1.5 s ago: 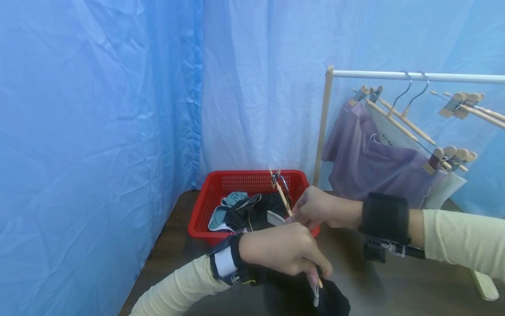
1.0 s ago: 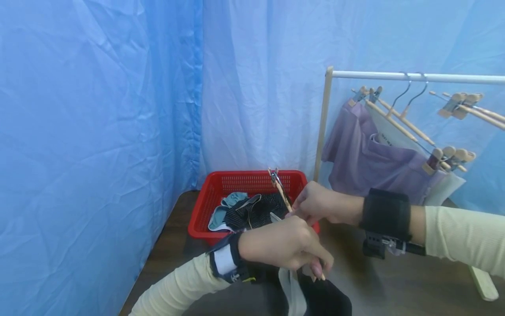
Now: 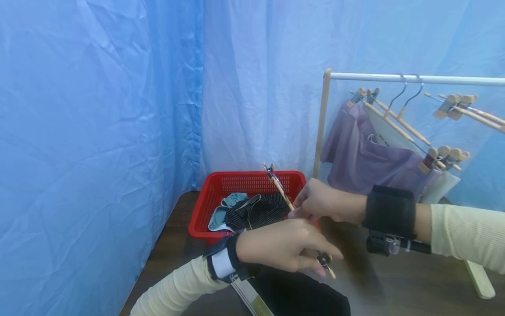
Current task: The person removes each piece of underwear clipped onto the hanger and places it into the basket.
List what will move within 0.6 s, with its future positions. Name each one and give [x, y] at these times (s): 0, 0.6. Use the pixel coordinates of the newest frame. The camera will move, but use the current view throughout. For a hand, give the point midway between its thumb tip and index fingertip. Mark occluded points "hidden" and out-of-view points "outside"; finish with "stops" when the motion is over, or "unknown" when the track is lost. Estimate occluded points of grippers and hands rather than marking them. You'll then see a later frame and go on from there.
wooden clip hanger: [297, 216] [307, 192]
left hand: [330, 266] [317, 236]
right hand: [288, 217] [299, 194]

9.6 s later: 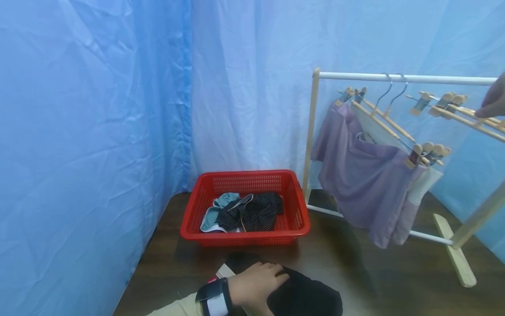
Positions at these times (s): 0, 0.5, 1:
left hand: [283, 298] [286, 300] [285, 287]

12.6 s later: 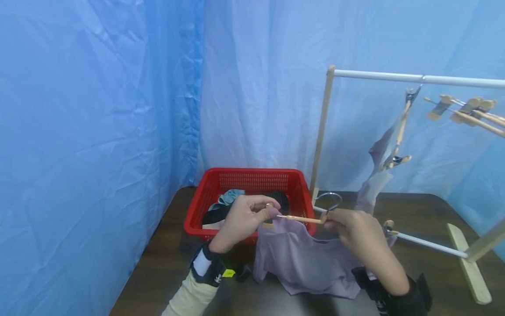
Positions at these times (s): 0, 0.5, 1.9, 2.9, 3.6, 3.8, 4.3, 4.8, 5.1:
purple underwear: [308, 259] [307, 260] [312, 270] [311, 274] [313, 277] [314, 277] [314, 281] stops
wooden clip hanger: [320, 220] [320, 222] [320, 223] [308, 224] [293, 226] [290, 224] stops
left hand: [278, 208] [277, 209] [278, 210] [262, 210] [248, 204] [246, 201] [247, 193] [246, 181] [248, 184]
right hand: [321, 224] [320, 225] [319, 226] [306, 228] [293, 232] [290, 232] [283, 231] [282, 229] [281, 223]

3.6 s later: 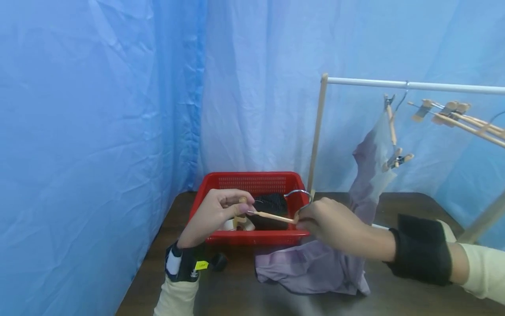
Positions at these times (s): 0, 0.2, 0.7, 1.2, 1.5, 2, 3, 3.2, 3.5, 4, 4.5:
purple underwear: [316, 268] [317, 268] [316, 270] [318, 275] [316, 275] [311, 274] [327, 293] stops
left hand: [251, 203] [250, 200] [249, 193] [249, 182] [252, 183] [287, 212] [332, 266] [328, 269] [326, 270] [321, 268] [321, 270]
right hand: [295, 227] [292, 227] [286, 226] [285, 224] [283, 219] [284, 211] stops

